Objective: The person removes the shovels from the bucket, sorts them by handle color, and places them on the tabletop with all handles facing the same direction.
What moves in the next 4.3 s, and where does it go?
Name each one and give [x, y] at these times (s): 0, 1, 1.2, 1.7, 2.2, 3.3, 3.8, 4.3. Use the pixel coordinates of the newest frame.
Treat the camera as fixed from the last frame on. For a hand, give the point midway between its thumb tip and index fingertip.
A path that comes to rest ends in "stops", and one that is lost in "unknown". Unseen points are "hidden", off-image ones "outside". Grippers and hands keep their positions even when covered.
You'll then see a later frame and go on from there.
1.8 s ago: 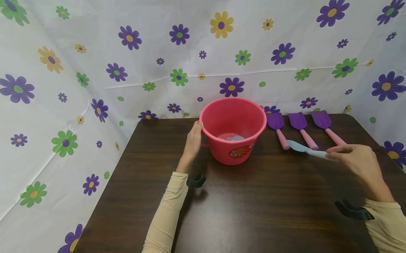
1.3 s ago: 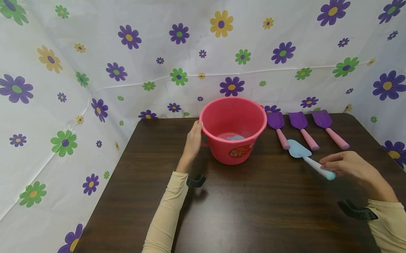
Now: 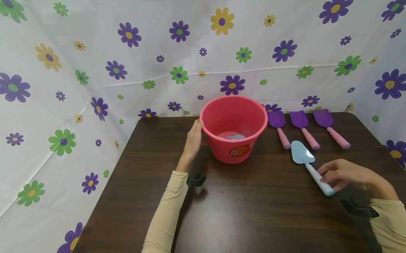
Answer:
light blue toy shovel: [309, 167] [308, 167] [299, 165] stops
right hand: [324, 177] [323, 175] [324, 168] [323, 162] [316, 142] [279, 125] [258, 120] [240, 121]

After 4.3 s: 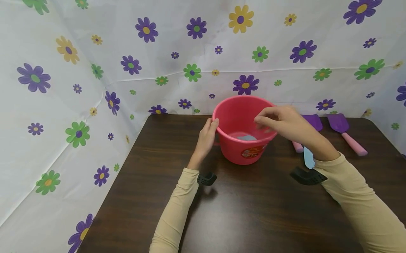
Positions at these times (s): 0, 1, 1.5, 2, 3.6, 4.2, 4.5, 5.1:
light blue toy shovel: hidden hidden hidden hidden hidden [240, 135] [242, 133] [246, 127]
right hand: [256, 122] [234, 132] [231, 135] [234, 137] unknown

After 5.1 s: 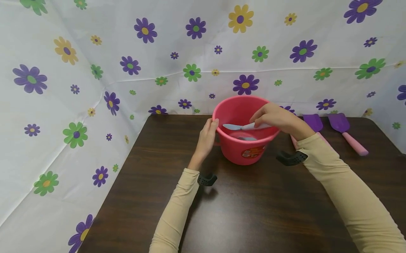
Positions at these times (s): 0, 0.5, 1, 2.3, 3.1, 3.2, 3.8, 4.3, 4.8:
light blue toy shovel: [246, 127] [248, 125] [253, 123] [280, 110] [293, 109] [294, 109] [302, 108] [307, 109] [313, 112]
right hand: [253, 123] [256, 122] [264, 118] [301, 106] [307, 108] [309, 108] [319, 110] [326, 111] [334, 113]

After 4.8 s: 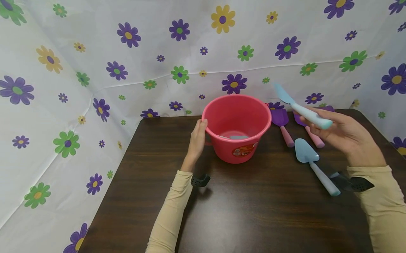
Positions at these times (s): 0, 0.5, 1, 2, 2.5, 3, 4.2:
light blue toy shovel: [298, 108] [306, 109] [316, 113] [325, 119] [330, 124] [334, 129] [347, 146]
right hand: [318, 109] [327, 112] [337, 114] [346, 121] [350, 126] [354, 131] [367, 149]

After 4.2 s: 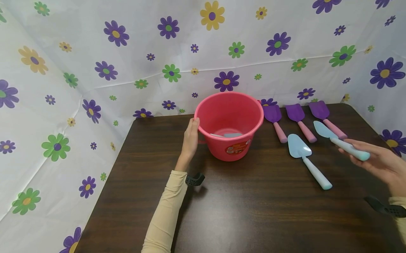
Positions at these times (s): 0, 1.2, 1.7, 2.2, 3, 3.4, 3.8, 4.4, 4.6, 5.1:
light blue toy shovel: [337, 141] [341, 151] [339, 153] [338, 155] [326, 157] stops
right hand: [356, 144] [359, 154] unknown

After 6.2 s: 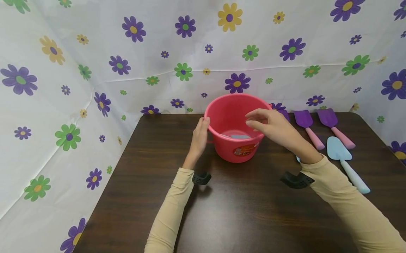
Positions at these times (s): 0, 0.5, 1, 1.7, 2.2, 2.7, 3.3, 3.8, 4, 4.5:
right hand: [247, 120] [235, 127] [230, 132] [228, 137] [226, 138] [224, 137] [220, 139] [221, 137] [224, 136] [235, 129]

